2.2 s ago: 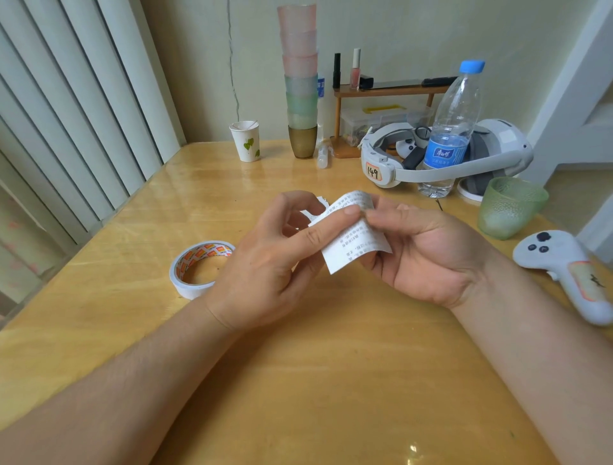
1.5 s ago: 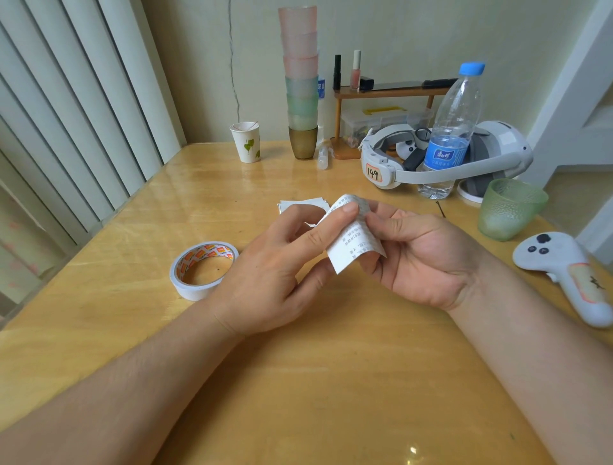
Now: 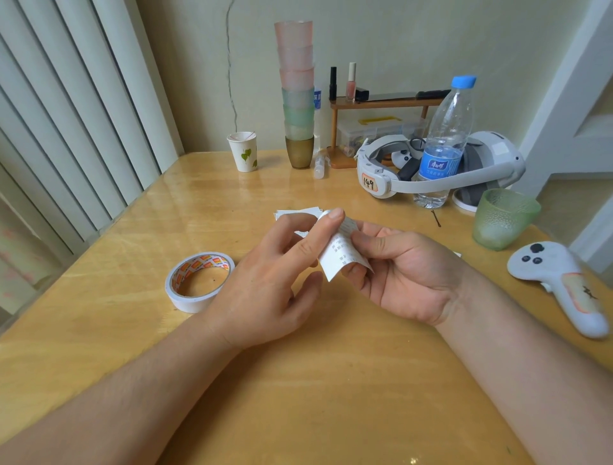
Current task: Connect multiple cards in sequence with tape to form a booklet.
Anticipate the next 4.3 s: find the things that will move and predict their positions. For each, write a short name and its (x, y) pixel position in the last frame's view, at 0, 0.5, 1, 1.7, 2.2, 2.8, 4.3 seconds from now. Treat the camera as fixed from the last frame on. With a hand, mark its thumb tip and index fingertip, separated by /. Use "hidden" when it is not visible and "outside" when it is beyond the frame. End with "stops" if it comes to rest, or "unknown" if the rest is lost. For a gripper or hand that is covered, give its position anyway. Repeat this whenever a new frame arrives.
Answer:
white printed paper card: (341, 245) (341, 238) (342, 242) (324, 234) (329, 236) (331, 239) (327, 234)
white printed paper card: hidden hidden hidden (432, 267) (432, 258) (431, 257) (415, 195)
left hand: (315, 273)/(334, 209) (297, 255)/(281, 173) (301, 224)/(321, 241) (298, 236)/(312, 244) (298, 238)/(312, 241) (300, 240)/(314, 245) (297, 237)/(311, 237)
right hand: (347, 238)/(320, 225) (352, 242)/(332, 227) (353, 242)/(346, 228) (413, 234)/(411, 224) (409, 274)/(419, 229) (410, 268)/(416, 228) (429, 198)/(434, 175)

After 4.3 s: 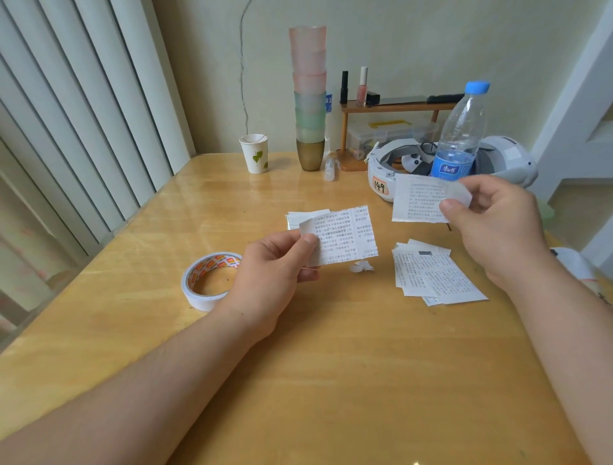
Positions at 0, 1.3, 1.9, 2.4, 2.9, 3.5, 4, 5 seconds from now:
white printed paper card: (428, 199) (351, 244) (352, 244) (353, 243) (350, 243) (349, 242) (352, 242) (355, 249)
left hand: (311, 239)/(325, 239) (322, 239)/(341, 244) (316, 241)/(342, 247) (310, 238)/(337, 243) (325, 250)/(341, 245) (324, 250)/(334, 248) (325, 251)/(335, 243) (326, 257)/(335, 252)
right hand: (443, 202)/(448, 179) (367, 236)/(368, 236) (367, 233)/(369, 235) (368, 235)/(370, 235) (366, 236)/(370, 235) (366, 234)/(378, 230) (349, 254)/(349, 235) (354, 246)/(351, 242)

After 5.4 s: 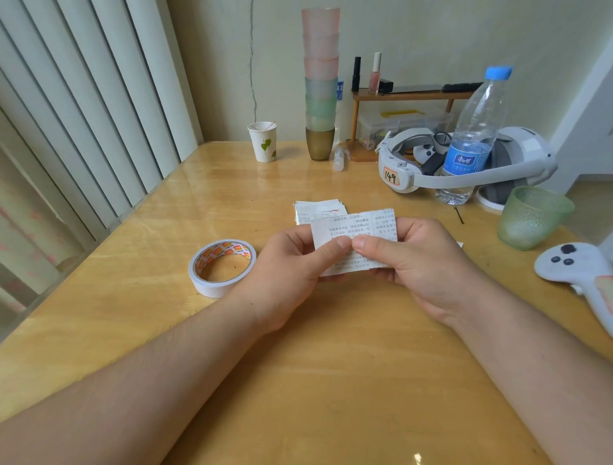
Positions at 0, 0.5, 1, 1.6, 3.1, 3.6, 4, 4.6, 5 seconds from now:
white printed paper card: (354, 241) (354, 260) (359, 257) (355, 247) (344, 238) (335, 217) (330, 179) (318, 213) (318, 214)
left hand: (342, 243)/(354, 235) (344, 251)/(353, 249) (346, 253)/(350, 260) (347, 240)/(348, 249) (336, 230)/(340, 247) (318, 217)/(316, 243) (284, 206)/(286, 181) (290, 242)/(311, 235) (294, 242)/(311, 236)
right hand: (355, 243)/(349, 232) (350, 252)/(347, 256) (353, 256)/(365, 269) (353, 248)/(354, 253) (359, 237)/(349, 238) (355, 222)/(348, 229) (347, 183)/(354, 186) (340, 213)/(337, 217) (344, 209)/(339, 218)

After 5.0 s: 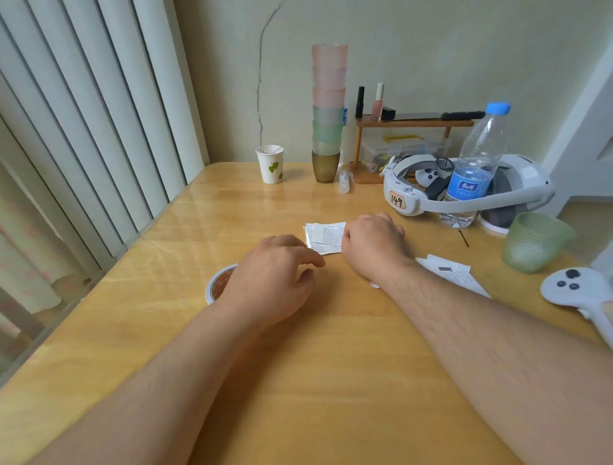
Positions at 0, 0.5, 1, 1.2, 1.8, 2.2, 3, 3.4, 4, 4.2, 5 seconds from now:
white printed paper card: (329, 237) (346, 236) stops
white tape roll with orange-patterned core: (225, 287) (253, 292) (321, 271) (327, 275) (330, 281) (330, 280) (331, 285) (334, 285) (340, 286) (341, 287) (315, 296)
left hand: (310, 267)/(326, 261) (261, 319)/(296, 274) (330, 294)/(350, 241) (336, 299)/(353, 244) (338, 306)/(358, 241) (352, 286)/(350, 266) (348, 281)/(348, 284) (349, 282)/(348, 286) (352, 262)/(348, 271) (353, 267)/(347, 272) (330, 306)/(338, 286)
right hand: (354, 232)/(348, 240) (376, 249)/(361, 247) (365, 269)/(349, 258) (364, 269)/(348, 256) (353, 279)/(347, 266) (352, 283)/(355, 281) (362, 282)/(364, 280) (366, 277)/(368, 284) (364, 264)/(362, 268) (364, 263)/(361, 272) (366, 266)/(369, 262)

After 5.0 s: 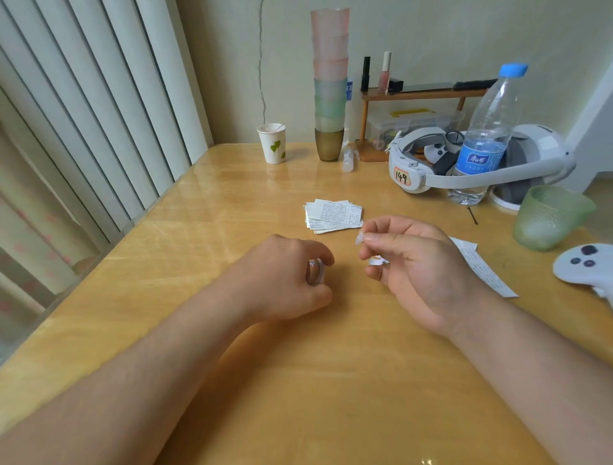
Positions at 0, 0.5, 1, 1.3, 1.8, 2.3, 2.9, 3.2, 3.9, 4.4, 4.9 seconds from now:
white tape roll with orange-patterned core: (308, 272) (298, 271) (282, 269) stops
small piece of white double-sided tape: (360, 238) (357, 228) (353, 225) (349, 224) (356, 238) (363, 235) (364, 233) (372, 228) (377, 224) (379, 225) (382, 223)
left hand: (324, 283)/(333, 264) (348, 244)/(366, 230) (347, 231)/(354, 230) (339, 227)/(342, 236) (346, 242)/(359, 241) (340, 241)/(375, 238) (345, 234)/(373, 239) (343, 224)/(378, 236) (333, 214)/(384, 229) stops
right hand: (359, 240)/(360, 236) (359, 236)/(360, 229) (354, 233)/(352, 225) (368, 229)/(354, 213) (362, 229)/(351, 227) (364, 231)/(362, 223) (368, 225)/(362, 224) (381, 217)/(370, 213) (385, 228)/(385, 227) (389, 228)/(386, 232) (388, 224)/(389, 226)

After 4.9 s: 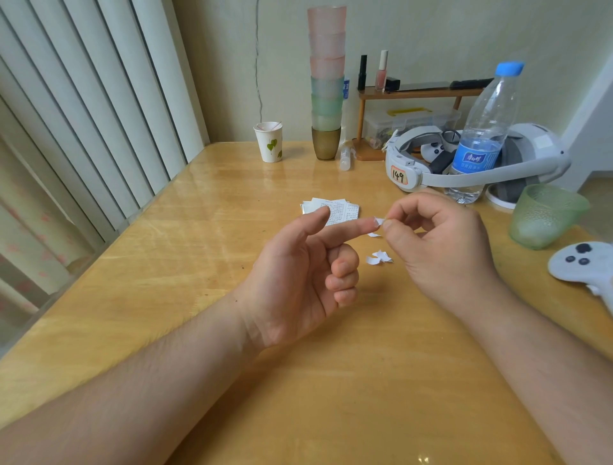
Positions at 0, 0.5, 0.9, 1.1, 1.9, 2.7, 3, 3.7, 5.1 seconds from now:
small piece of white double-sided tape: (379, 221) (379, 220) (381, 247) (382, 257) (384, 257) (384, 257) (384, 257) hidden hidden
white printed paper card: hidden hidden hidden hidden hidden (480, 273) (475, 266) (387, 229) (390, 244)
left hand: (331, 213)/(380, 230) (336, 216)/(379, 229) (334, 217)/(368, 224) (332, 215)/(363, 221) (343, 228)/(373, 234) (365, 247)/(393, 253) (365, 244)/(394, 250) (357, 238)/(329, 178) (366, 272)/(366, 240)
right hand: (386, 222)/(386, 225) (386, 222)/(387, 226) (383, 244)/(382, 247) (380, 239)/(369, 244) (406, 213)/(397, 211) (444, 269)/(439, 249) (446, 268)/(457, 248) (389, 220)/(385, 213) (393, 237)/(382, 236)

